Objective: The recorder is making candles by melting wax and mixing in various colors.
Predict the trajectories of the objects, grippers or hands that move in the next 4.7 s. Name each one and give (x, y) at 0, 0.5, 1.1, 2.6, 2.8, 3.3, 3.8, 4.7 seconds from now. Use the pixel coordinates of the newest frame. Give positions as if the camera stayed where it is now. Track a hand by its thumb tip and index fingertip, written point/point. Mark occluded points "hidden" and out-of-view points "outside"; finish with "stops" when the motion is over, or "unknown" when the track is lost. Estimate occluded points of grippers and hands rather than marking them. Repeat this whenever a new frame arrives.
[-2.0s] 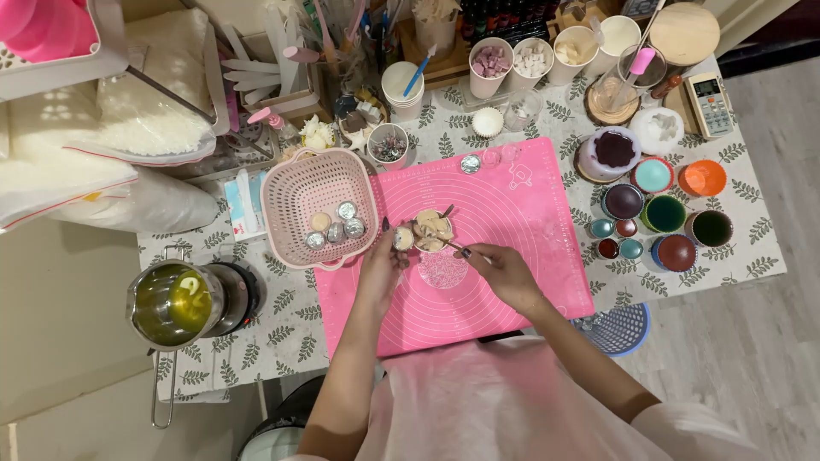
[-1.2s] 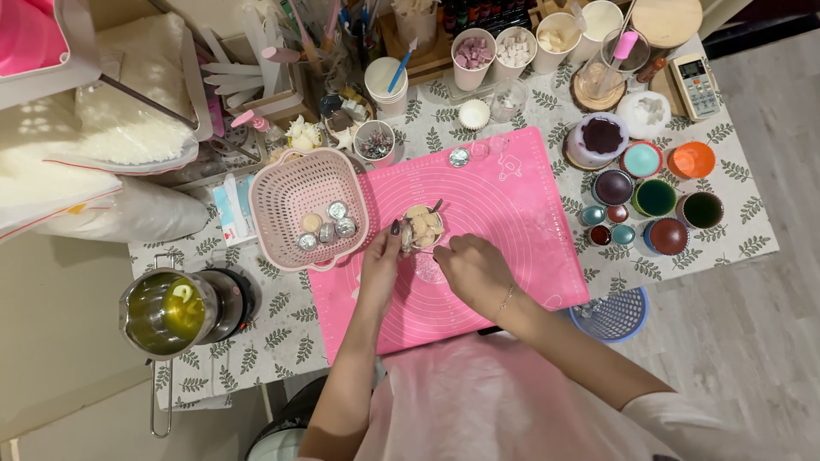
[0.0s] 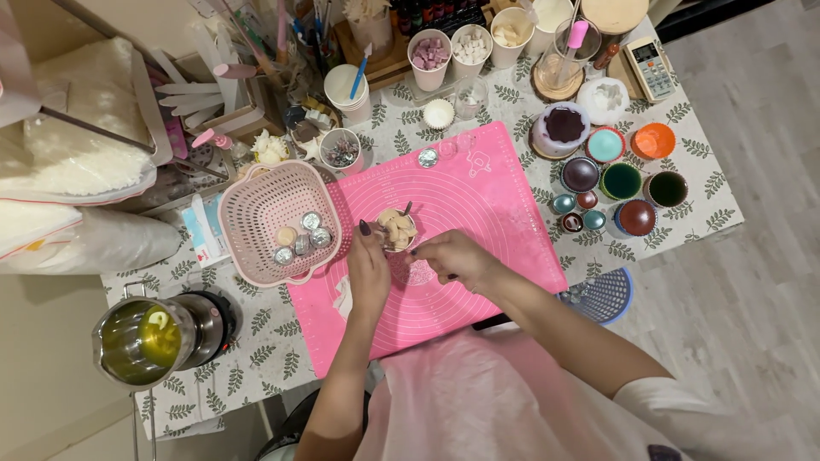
pink perforated plastic basket: (279, 223) (279, 223) (279, 223) (279, 223) (279, 223) (279, 223) (279, 223) (317, 228)
small gold spoon with white handle: (405, 254) (411, 262) (406, 264) (415, 245) (413, 247) (460, 230) (468, 233) (503, 269)
round beige wax disc: (286, 236) (286, 236) (286, 236) hidden hidden (386, 171) (401, 187) (401, 187)
foil tealight cup: (377, 234) hidden hidden (324, 214) (324, 214) (324, 214) (329, 217) (341, 228)
foil tealight cup: (311, 222) (311, 222) (311, 222) (311, 222) (311, 222) (311, 222) (311, 222) (333, 204)
foil tealight cup: (320, 237) (320, 237) (320, 237) (320, 237) (320, 237) (320, 237) (331, 242) (353, 253)
foil tealight cup: (302, 243) (302, 243) (302, 243) (302, 243) (302, 243) (302, 243) (302, 243) (324, 264)
left hand: (364, 226)/(379, 232) (381, 224)/(381, 235) (363, 231)/(361, 240) (304, 246)/(296, 218) (295, 243)/(286, 226) (402, 176)/(381, 164) (366, 184)/(352, 177) (319, 290)/(325, 283)
right hand: (419, 254)/(409, 262) (428, 264)/(418, 273) (431, 259)/(421, 267) (433, 265)/(427, 264) (432, 267)/(428, 262) (480, 255)/(471, 250) (494, 254)/(484, 249) (523, 300)/(508, 293)

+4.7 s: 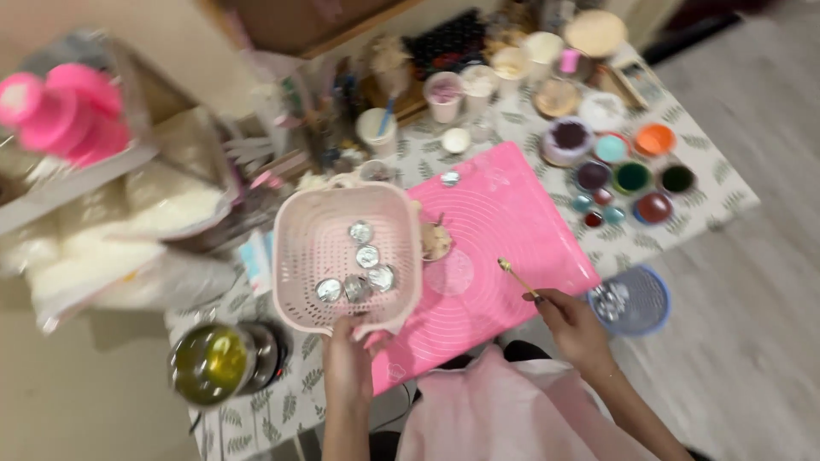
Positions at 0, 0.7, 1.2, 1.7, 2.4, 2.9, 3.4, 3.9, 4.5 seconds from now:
pink perforated plastic basket: (347, 257) (650, 272) (639, 265) (703, 267) (620, 176) (333, 265) (339, 274) stops
small gold spoon with white handle: (519, 278) (716, 363) hidden hidden (683, 209) (416, 245) (422, 200) (395, 251) (372, 282)
left hand: (354, 312)/(358, 307) (627, 296)/(612, 269) (598, 272)/(627, 256) (661, 279)/(651, 270) (579, 229)/(572, 215) (334, 309)/(337, 296) (323, 312)/(339, 312) (340, 322)/(316, 334) (332, 339)/(321, 323)
right hand: (541, 304)/(527, 301) (717, 386)/(698, 371) unknown

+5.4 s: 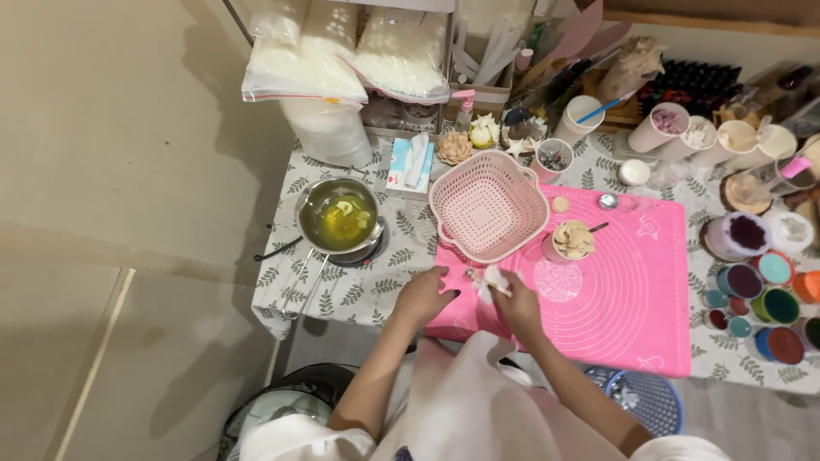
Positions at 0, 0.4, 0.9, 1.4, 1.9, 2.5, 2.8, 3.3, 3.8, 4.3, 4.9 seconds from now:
small gold spoon with white handle: (488, 283) (491, 252) (499, 238) (508, 223) (386, 212) (372, 203) (372, 206) (370, 206) stops
crumpled white tissue: (491, 282) (480, 271) (481, 254) (475, 263) (312, 327) (309, 326) (310, 319) (322, 323) (306, 321) (327, 341) (340, 323)
left hand: (455, 296)/(444, 268) (470, 270)/(478, 268) (474, 249)/(479, 256) (468, 247)/(477, 251) (315, 303)/(302, 312) (302, 303)/(288, 297) (306, 294)/(280, 280) (317, 299)/(281, 281) (294, 301)/(278, 296) (315, 305)/(291, 298) (336, 286)/(320, 285)
right hand: (495, 287)/(505, 269) (486, 266)/(481, 261) (493, 259)/(497, 242) (522, 258)/(520, 245) (404, 209)/(406, 199) (381, 201)/(386, 196) (383, 199)/(388, 194) (384, 201)/(385, 196) (380, 198)/(381, 192) (376, 207)/(377, 199) (382, 220)/(385, 212)

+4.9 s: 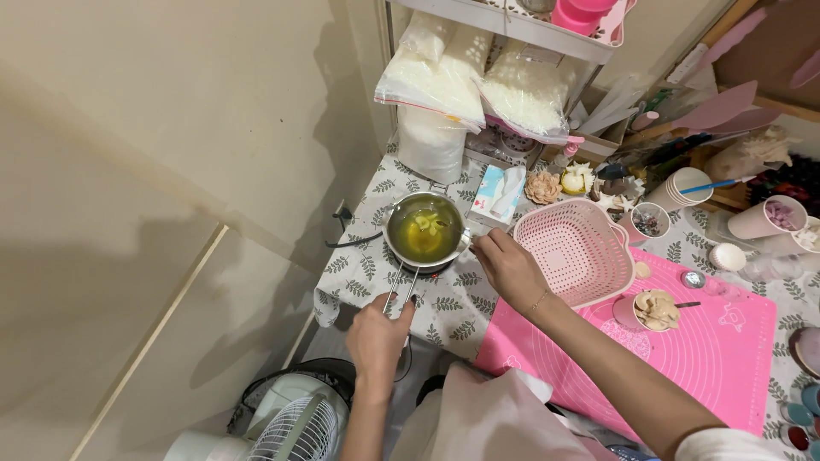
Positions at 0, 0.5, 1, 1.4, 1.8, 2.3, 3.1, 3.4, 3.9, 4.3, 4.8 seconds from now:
small gold spoon with white handle: (461, 233) (463, 235) (464, 237) (461, 236) (465, 241) (466, 247) (442, 253) (434, 253) (429, 256) (431, 258) (443, 259)
crumpled white tissue: (401, 341) (357, 326) (353, 289) (368, 277) (370, 270) (369, 263) (359, 284) (362, 283) (364, 289) (368, 289) (369, 284)
left hand: (409, 304)/(392, 297) (341, 299)/(335, 295) (349, 295)/(351, 279) (357, 289)/(357, 268) (363, 277)/(354, 258) (361, 281)/(351, 256) (348, 296)/(346, 271) (350, 294)/(348, 271) (353, 298)/(351, 275) (359, 298)/(358, 275) (361, 294)/(359, 272)
right hand: (474, 253)/(480, 246) (479, 251)/(483, 244) (479, 255)/(485, 247) (477, 257)/(484, 251) (478, 261)/(483, 253) (482, 265)/(488, 258) (451, 262)/(457, 256) (445, 261)/(450, 255) (441, 264)/(444, 256) (444, 268)/(446, 260) (460, 266)/(464, 260)

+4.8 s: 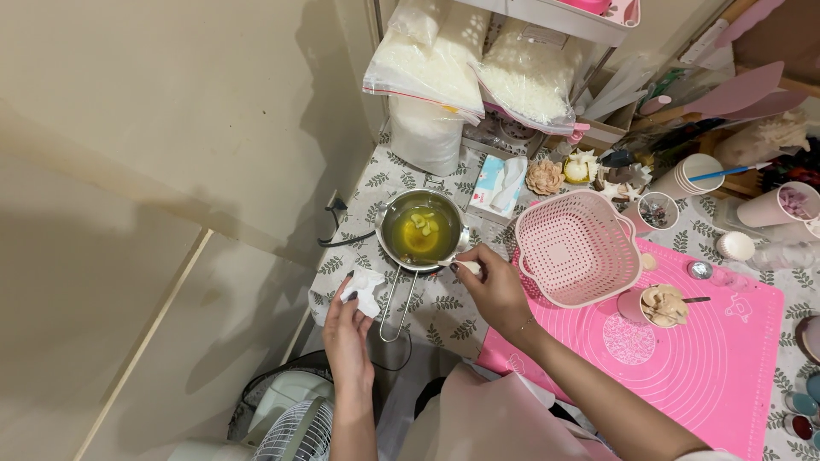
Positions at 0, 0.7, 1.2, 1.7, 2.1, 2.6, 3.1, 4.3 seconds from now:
small gold spoon with white handle: (439, 262) (455, 260) (686, 259) (695, 230) (540, 289) (546, 287) (545, 291) (533, 312)
crumpled white tissue: (363, 289) (364, 284) (365, 270) (384, 259) (496, 257) (509, 258) (514, 259) (511, 266)
left hand: (355, 301)/(352, 277) (354, 297)/(349, 273) (356, 286)/(349, 260) (383, 282)/(375, 260) (480, 277)/(473, 248) (489, 283)/(490, 251) (494, 291)/(499, 255) (504, 271)/(502, 280)
right hand: (457, 270)/(462, 263) (481, 269)/(482, 267) (689, 266)/(696, 268) (705, 244)/(708, 246) (588, 310)/(584, 308) (587, 317)/(585, 308) (583, 322)/(581, 313) (555, 340)/(551, 329)

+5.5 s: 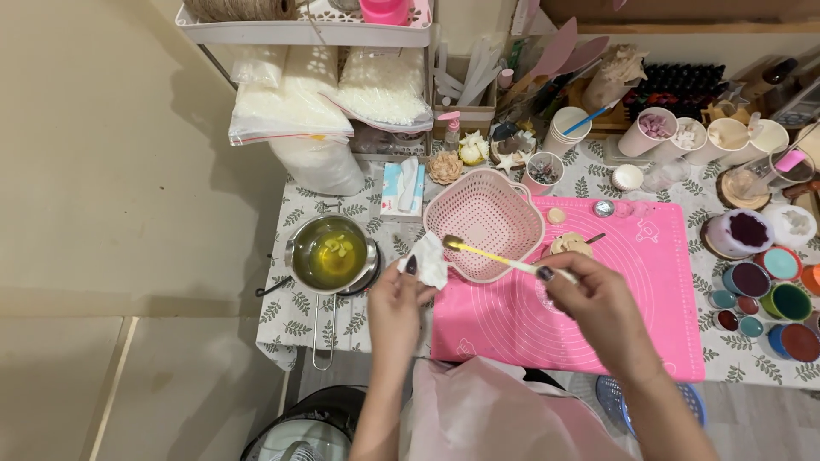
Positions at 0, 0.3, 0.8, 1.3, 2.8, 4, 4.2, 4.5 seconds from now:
small gold spoon with white handle: (506, 261) (492, 272) (463, 305) (692, 268) (661, 171) stops
crumpled white tissue: (427, 260) (438, 245) (412, 251) (508, 245) (592, 239) (636, 312) (620, 300) hidden
left hand: (408, 272)/(415, 259) (425, 275)/(436, 250) (416, 269)/(425, 267) (498, 260)/(496, 260) (587, 260)/(578, 247) (590, 310)/(576, 286) (532, 308)/(512, 288) (465, 304)/(435, 295)
right hand: (550, 275)/(539, 270) (520, 288)/(511, 287) (493, 328)/(495, 328) (710, 299)/(701, 301) (722, 178)/(713, 155) (640, 314)/(632, 302) (631, 304)/(624, 290) (615, 272)/(628, 250)

